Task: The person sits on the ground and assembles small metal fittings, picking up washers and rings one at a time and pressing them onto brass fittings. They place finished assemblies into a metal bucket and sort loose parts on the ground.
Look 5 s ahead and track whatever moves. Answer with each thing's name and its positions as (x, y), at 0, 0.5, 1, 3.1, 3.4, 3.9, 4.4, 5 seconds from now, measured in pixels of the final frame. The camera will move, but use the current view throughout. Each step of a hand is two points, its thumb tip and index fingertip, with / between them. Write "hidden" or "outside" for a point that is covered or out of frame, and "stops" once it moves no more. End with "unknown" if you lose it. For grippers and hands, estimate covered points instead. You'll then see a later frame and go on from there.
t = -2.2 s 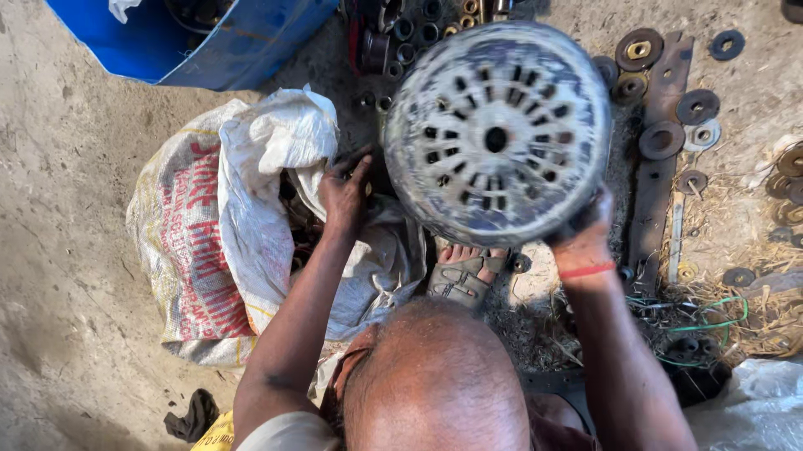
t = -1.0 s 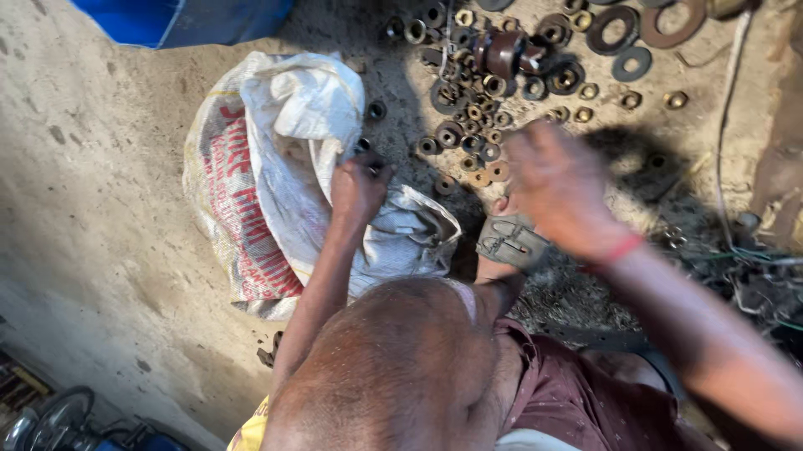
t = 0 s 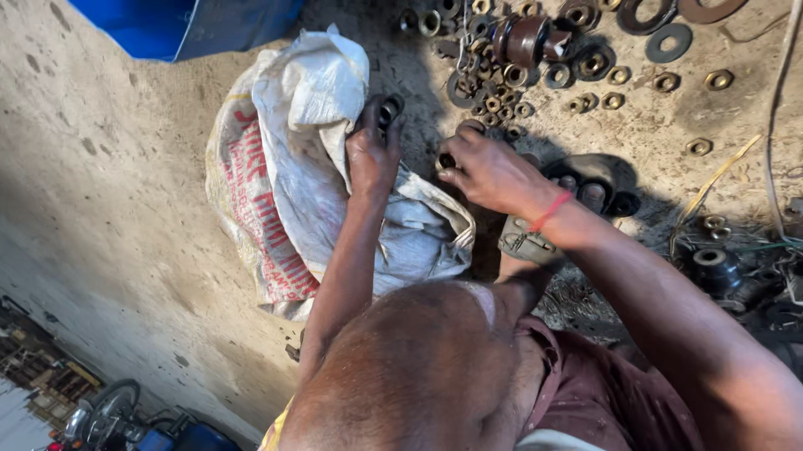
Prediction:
white woven sack with red print: (307, 175) (307, 175) (307, 175) (304, 224) (300, 182) stops
brown ribbed cylindrical fitting: (527, 40) (527, 40) (527, 40) (527, 40) (527, 40) (527, 40) (556, 21) (601, 85)
handful of brass nuts and rings: (448, 160) (546, 138) outside hidden hidden hidden hidden hidden
handful of metal rings: (389, 110) (541, 122) outside hidden hidden hidden hidden hidden
left hand: (402, 111)/(385, 86) (540, 147)/(539, 86) outside (344, 227)/(342, 215) (440, 202)/(439, 181) (426, 83)/(433, 84) (519, 89)/(516, 62) (500, 92)/(517, 72)
right hand: (451, 174)/(449, 152) (569, 96)/(537, 96) outside (740, 123)/(741, 111) (523, 161)/(524, 142) (509, 159)/(510, 132) (568, 60)/(580, 2) (669, 44)/(687, 3)

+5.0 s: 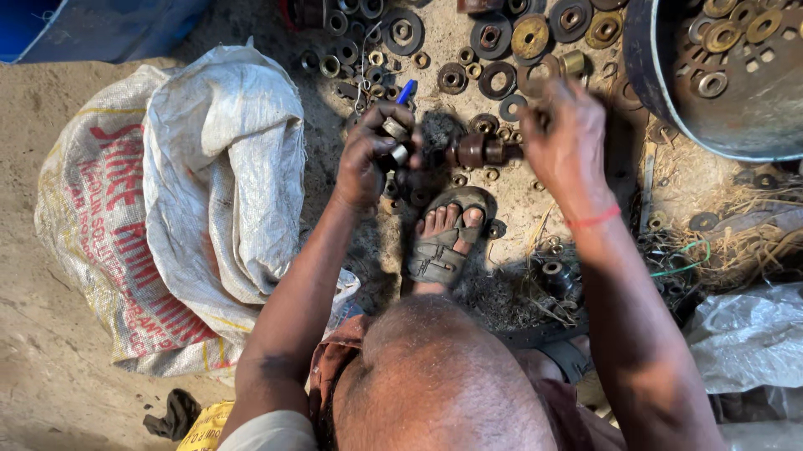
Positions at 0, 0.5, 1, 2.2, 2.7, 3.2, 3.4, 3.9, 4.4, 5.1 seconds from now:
large brass washer: (531, 38) (544, 95) (539, 114) hidden (757, 73) stops
brass sleeve: (572, 64) (572, 64) (572, 64) hidden hidden (589, 159) hidden hidden hidden hidden
left hand: (396, 139)/(409, 124) (456, 95)/(439, 80) (438, 125)/(424, 98) (704, 64)/(693, 37) outside (595, 14)/outside (553, 102)/(549, 90) (539, 134)/(546, 129) (536, 153)/(555, 151) (557, 9)/outside
right hand: (516, 117)/(525, 90) (552, 97)/(542, 69) (543, 114)/(545, 91) outside (573, 91)/(587, 49) (580, 128)/(578, 126) (541, 148)/(570, 115) (567, 148)/(560, 144) (573, 137)/(575, 149) (568, 70)/(599, 14)

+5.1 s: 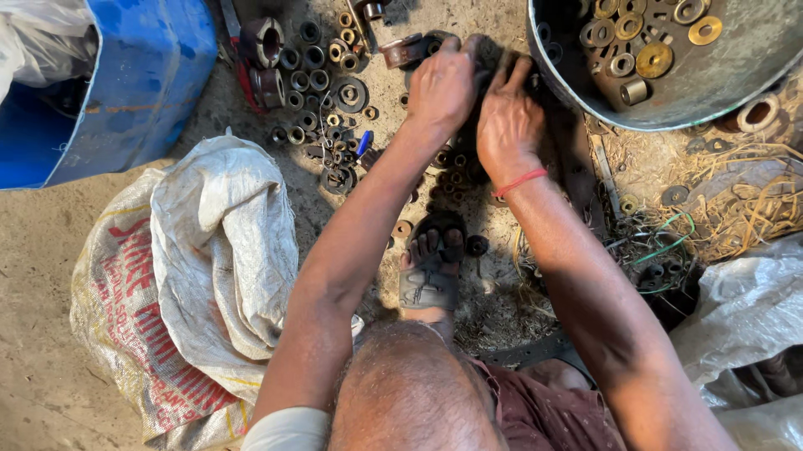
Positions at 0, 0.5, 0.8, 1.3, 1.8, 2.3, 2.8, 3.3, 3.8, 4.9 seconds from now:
brass sleeve: hidden hidden hidden (521, 189) (518, 192) (512, 194) (517, 202) (513, 211) hidden hidden
dark washer with brass fitting: hidden (426, 99) (464, 152) (497, 157) (500, 160) (486, 157) (499, 174) (503, 183) (620, 27) hidden
left hand: (471, 50)/(482, 19) (458, 101)/(450, 89) (465, 130)/(470, 132) (493, 154)/(488, 136) (496, 169)/(493, 149) (492, 163)/(488, 135) (506, 186)/(504, 147) (504, 189)/(513, 153) (624, 48)/outside (478, 153)/(472, 127)
right hand: (505, 95)/(514, 45) (486, 144)/(501, 136) (495, 171)/(494, 140) (520, 142)/(503, 150) (520, 139)/(502, 154) (510, 145)/(496, 151) (516, 151)/(500, 160) (518, 152)/(501, 158) (666, 33)/(675, 15) (500, 125)/(489, 124)

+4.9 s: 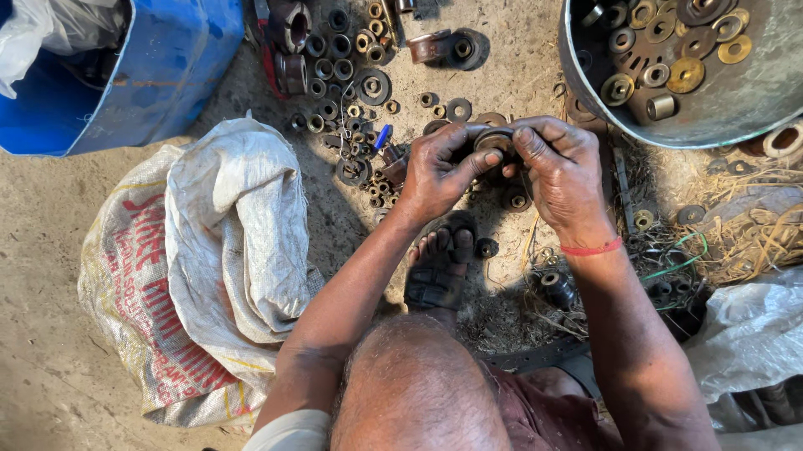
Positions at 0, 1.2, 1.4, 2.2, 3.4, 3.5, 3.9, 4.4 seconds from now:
black rubber washer: (494, 140) (524, 33) stops
black rubber washer: hidden (466, 119) (485, 145) (495, 158) (487, 166) (492, 168) (506, 160) (521, 69)
left hand: (496, 157)/(492, 130) (468, 125)/(460, 96) (491, 156)/(485, 126) (487, 178)/(486, 148) (486, 179)/(480, 159) (491, 181)/(485, 160) (495, 171)/(497, 150) (380, 124)/(392, 133)
right hand: (521, 130)/(510, 128) (483, 117)/(475, 109) (512, 133)/(503, 131) (518, 156)/(510, 156) (518, 158)/(511, 155) (520, 158)/(513, 156) (531, 143)/(525, 148) (550, 121)/(558, 91)

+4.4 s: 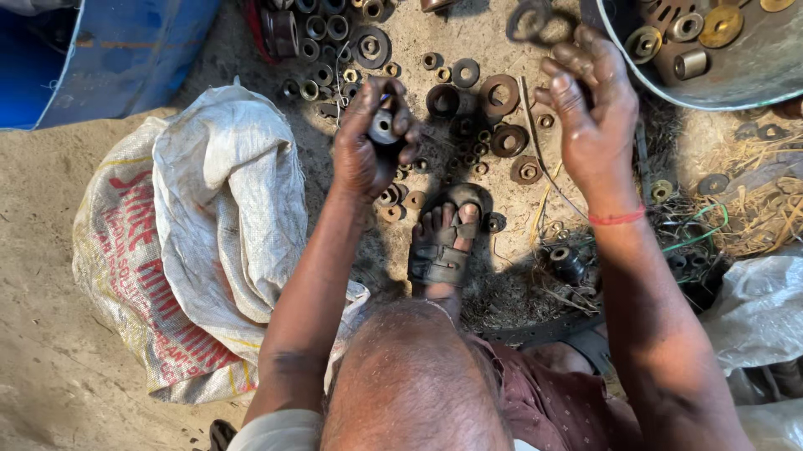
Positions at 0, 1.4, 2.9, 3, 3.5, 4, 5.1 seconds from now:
handful of brass nuts and bushings: hidden hidden (401, 42) (402, 42) (405, 42) (408, 42) (687, 40)
left hand: (378, 88)/(391, 99) (721, 41)/outside (320, 74)/(336, 69) (340, 52)/(339, 31) (331, 61)/(299, 19) (319, 53)/(318, 44) outside
right hand: (564, 82)/(574, 46) (629, 118)/(640, 101) (401, 44)/(413, 25) (405, 46)/(417, 46) (368, 14)/outside (385, 18)/(376, 5) (655, 14)/outside

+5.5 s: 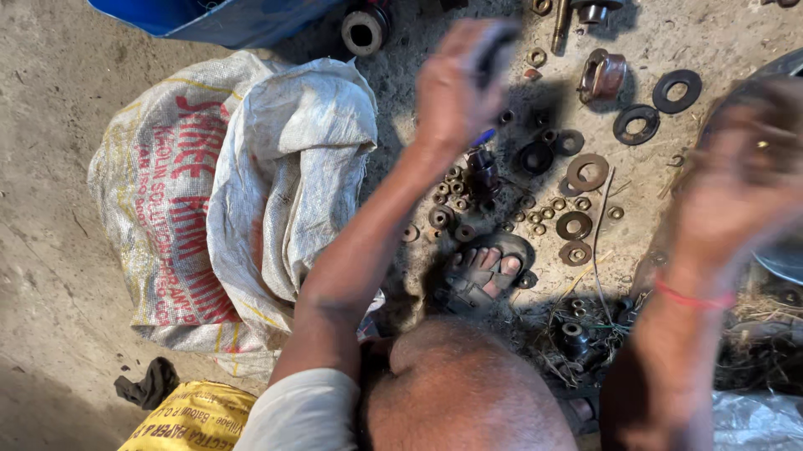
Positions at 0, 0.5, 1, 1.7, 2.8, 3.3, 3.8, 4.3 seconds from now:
brown ribbed cylindrical fitting: (483, 169) (483, 169) (481, 170) hidden (481, 144) stops
thin grey wire: (598, 232) (598, 232) (598, 232) (598, 232) (598, 232) (558, 260) (548, 256) (567, 276)
left hand: (506, 50)/(514, 28) (439, 96)/(431, 56) (415, 83)/(412, 71) (388, 142)/(386, 126) (433, 219)/(449, 199) (515, 191)/(532, 180) (483, 182)/(499, 176) (555, 284)/(556, 270)
right hand: (720, 97)/(714, 87) (525, 94)/(532, 69) (465, 192)/(499, 152) (494, 162)/(501, 144) (524, 207)/(539, 169) (597, 201)/(611, 176) (570, 300)/(581, 294) (565, 320)/(577, 303)

